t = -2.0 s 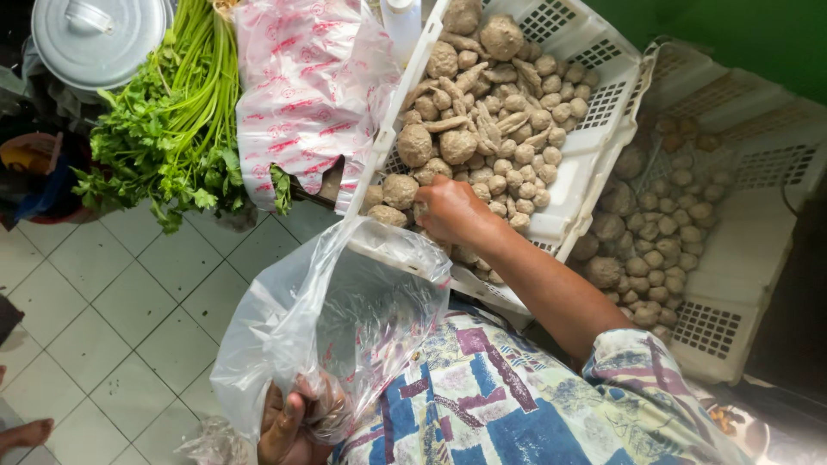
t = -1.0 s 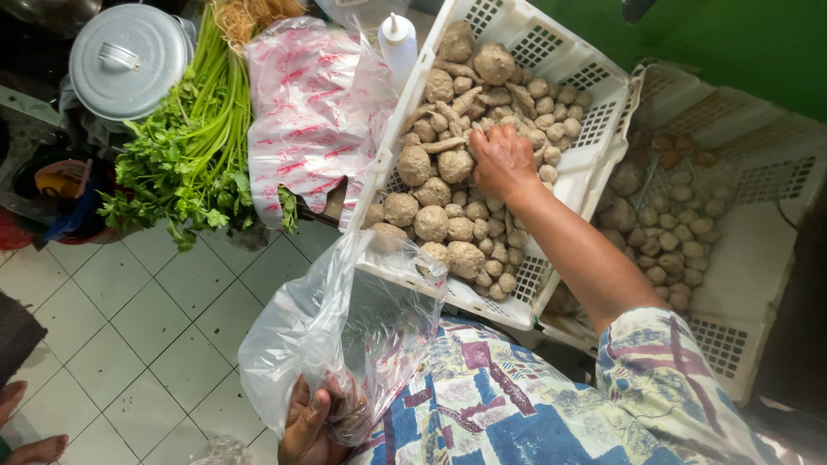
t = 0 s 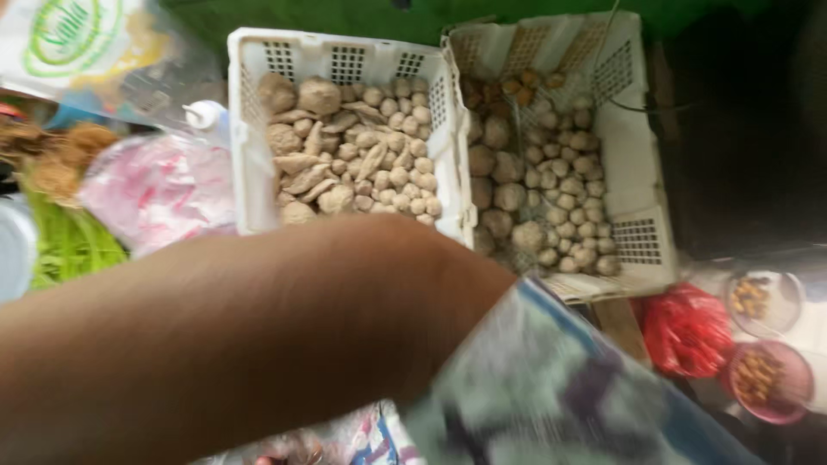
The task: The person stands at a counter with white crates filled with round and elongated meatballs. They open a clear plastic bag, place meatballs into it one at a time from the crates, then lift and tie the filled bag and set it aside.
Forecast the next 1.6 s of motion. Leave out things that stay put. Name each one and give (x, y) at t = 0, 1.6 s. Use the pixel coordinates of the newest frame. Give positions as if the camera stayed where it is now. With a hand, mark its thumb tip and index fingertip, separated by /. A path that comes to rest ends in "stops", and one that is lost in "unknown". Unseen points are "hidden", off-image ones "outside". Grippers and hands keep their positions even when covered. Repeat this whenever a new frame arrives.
clear plastic bag: (310, 447) (320, 369)
left hand: (268, 440)/(273, 414) (425, 361)/(435, 361)
right hand: (50, 299)/outside (359, 317)/(326, 281)

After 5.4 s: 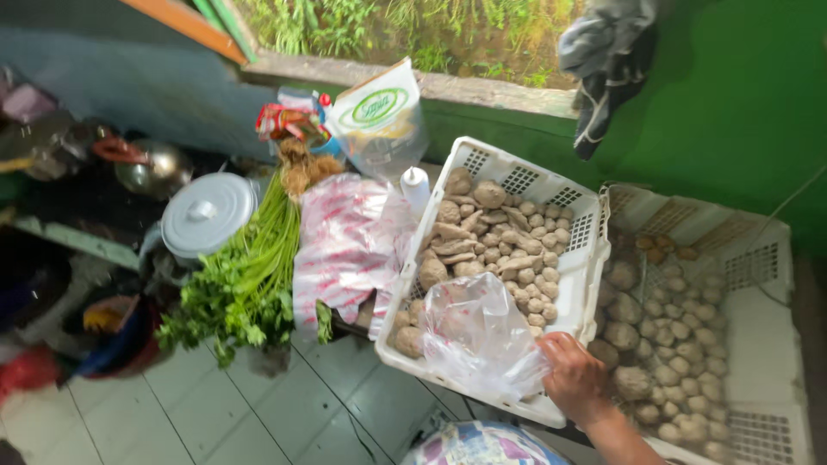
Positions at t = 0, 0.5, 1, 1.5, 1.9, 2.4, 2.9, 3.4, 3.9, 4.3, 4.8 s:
clear plastic bag: (481, 336) (458, 312) (449, 320) (428, 387) (398, 408) (418, 389) (411, 391) (413, 387) (415, 376) (419, 367) (438, 370)
round meatball: (468, 269) (468, 269) (468, 269) (468, 269) (468, 269) (468, 269) (452, 271) (455, 272) (455, 273) (484, 271) (537, 369)
right hand: (546, 362)/(537, 344) (511, 314)/(509, 291) (507, 331)/(496, 300) (453, 415)/(441, 380) (441, 441)/(428, 384) (471, 278)/(484, 264) (435, 278)/(455, 260) (439, 282)/(461, 261) (433, 273)/(463, 254) (491, 255)/(479, 249) (549, 358)/(503, 347)

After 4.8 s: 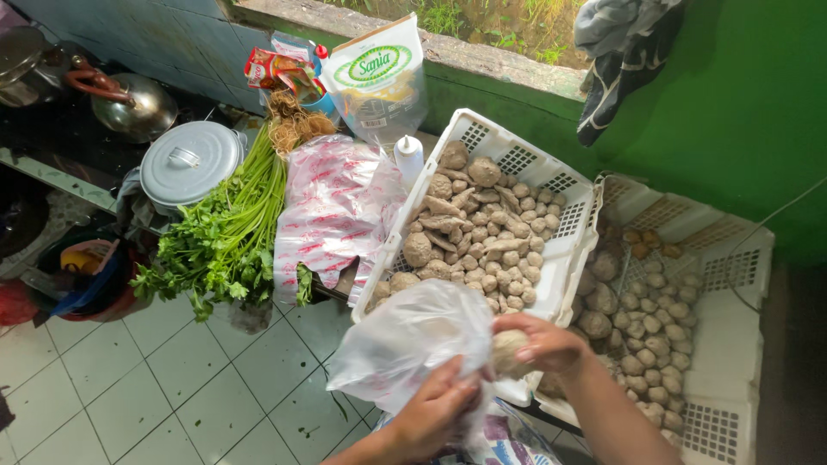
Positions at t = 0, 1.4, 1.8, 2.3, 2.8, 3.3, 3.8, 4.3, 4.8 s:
clear plastic bag: (413, 342) (490, 248) (497, 246) (484, 226) (481, 229) (464, 230) (485, 228) (483, 220) (486, 220)
left hand: (476, 388)/(488, 379) (447, 227)/(442, 223) (463, 254)/(450, 222) (454, 260)/(439, 233) (470, 276)/(448, 233) (438, 278)/(448, 234) (437, 210)/(441, 207) (443, 219)/(443, 205) (448, 227)/(450, 211)
right hand: (524, 341)/(480, 325) (509, 246)/(513, 239) (508, 248)/(531, 213) (488, 294)/(496, 272) (483, 317)/(494, 301) (470, 239)/(469, 220) (504, 246)/(518, 223) (416, 314)/(431, 292) (422, 317)/(430, 294)

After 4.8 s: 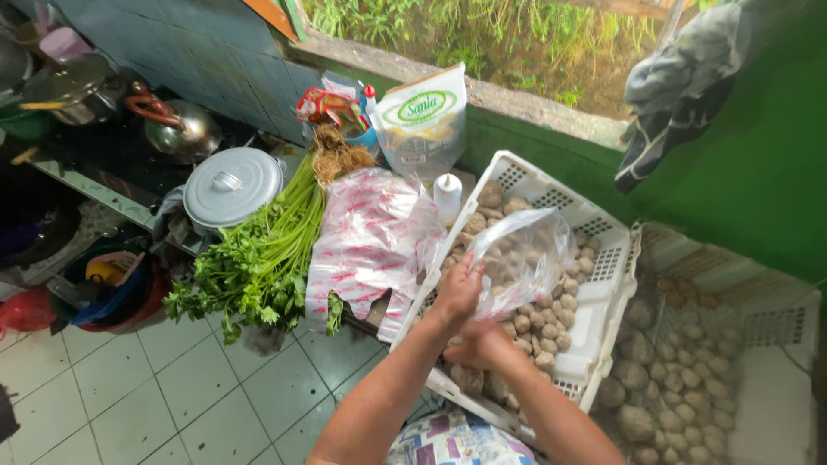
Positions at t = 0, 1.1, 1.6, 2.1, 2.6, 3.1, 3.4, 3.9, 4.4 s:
clear plastic bag: (519, 261) (534, 330) (546, 328) (549, 326) (524, 304) (527, 310) (519, 309) (516, 311) (528, 284)
round meatball: hidden hidden hidden hidden (526, 305) (516, 305) (509, 305) (499, 306) hidden
large round meatball: hidden (452, 289) (448, 288) (455, 280) (564, 312) (550, 310) (541, 309) (529, 307) hidden
large round meatball: (517, 208) (517, 208) (517, 208) (517, 208) (517, 208) (517, 208) (518, 212) (558, 242) (507, 280)
left hand: (482, 266)/(483, 249) (513, 353)/(516, 333) (529, 396)/(532, 389) (528, 394)/(522, 390) (494, 306)/(497, 286) (507, 354)/(512, 342) (507, 364)/(520, 347) (468, 305)/(482, 298) (477, 243)/(491, 245)
right hand: (450, 355)/(458, 331) (560, 343)/(577, 320) (445, 304)/(450, 273) (447, 292)/(452, 265) (574, 300)/(547, 287) (593, 269)/(594, 266) (518, 229)/(504, 202) (548, 254)/(545, 231) (506, 323)/(516, 311)

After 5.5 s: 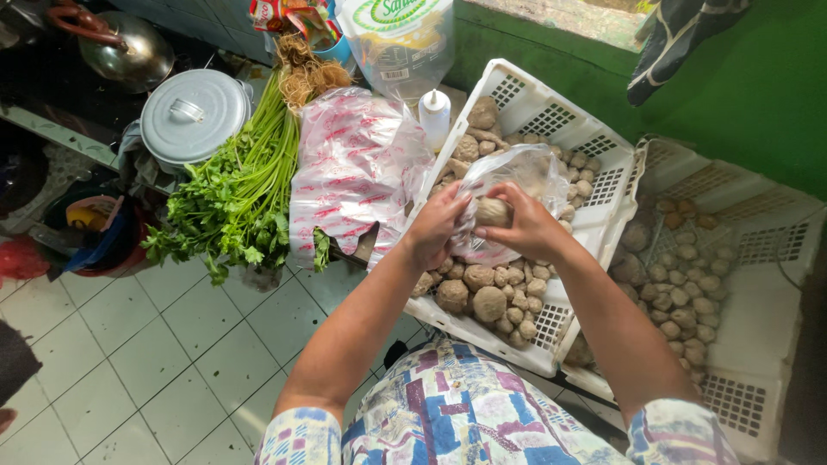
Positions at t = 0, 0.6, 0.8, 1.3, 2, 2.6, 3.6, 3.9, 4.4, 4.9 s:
clear plastic bag: (510, 200) (516, 197) (519, 197) (517, 211) (507, 213) (503, 225) (498, 218) (500, 225) stops
left hand: (467, 195)/(481, 186) (481, 165)/(490, 167) (480, 170)/(489, 171) (479, 204)/(490, 198) (465, 233)/(475, 218) (462, 237)/(471, 220) (456, 228)/(465, 213) stops
right hand: (484, 234)/(491, 203) (444, 254)/(431, 226) (436, 248)/(419, 213) (458, 275)/(450, 258) (484, 251)/(481, 227) (531, 274)/(516, 241) (487, 267)/(490, 253) (484, 319)/(466, 306) (482, 318)/(478, 311) (497, 332)/(484, 300)

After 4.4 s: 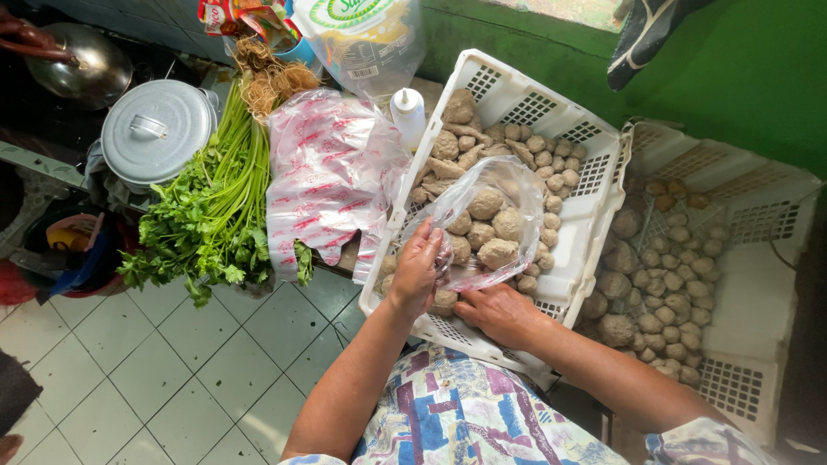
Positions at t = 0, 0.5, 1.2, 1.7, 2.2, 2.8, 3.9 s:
clear plastic bag: (483, 223) (483, 223) (485, 212) (486, 201) (487, 209) (486, 210) (494, 210)
round meatball: hidden hidden hidden hidden hidden (471, 186) (458, 200)
left hand: (439, 231)/(449, 216) (438, 230)/(445, 214) (435, 213)/(445, 206) (447, 186)/(455, 183) (440, 207)/(451, 193) (444, 210)/(453, 190) (445, 211)/(451, 199)
right hand: (472, 318)/(469, 311) (489, 332)/(473, 300) (452, 218)/(453, 190) (407, 280)/(396, 268) (441, 298)/(433, 295) (469, 193)/(461, 176) (505, 261)/(502, 247)

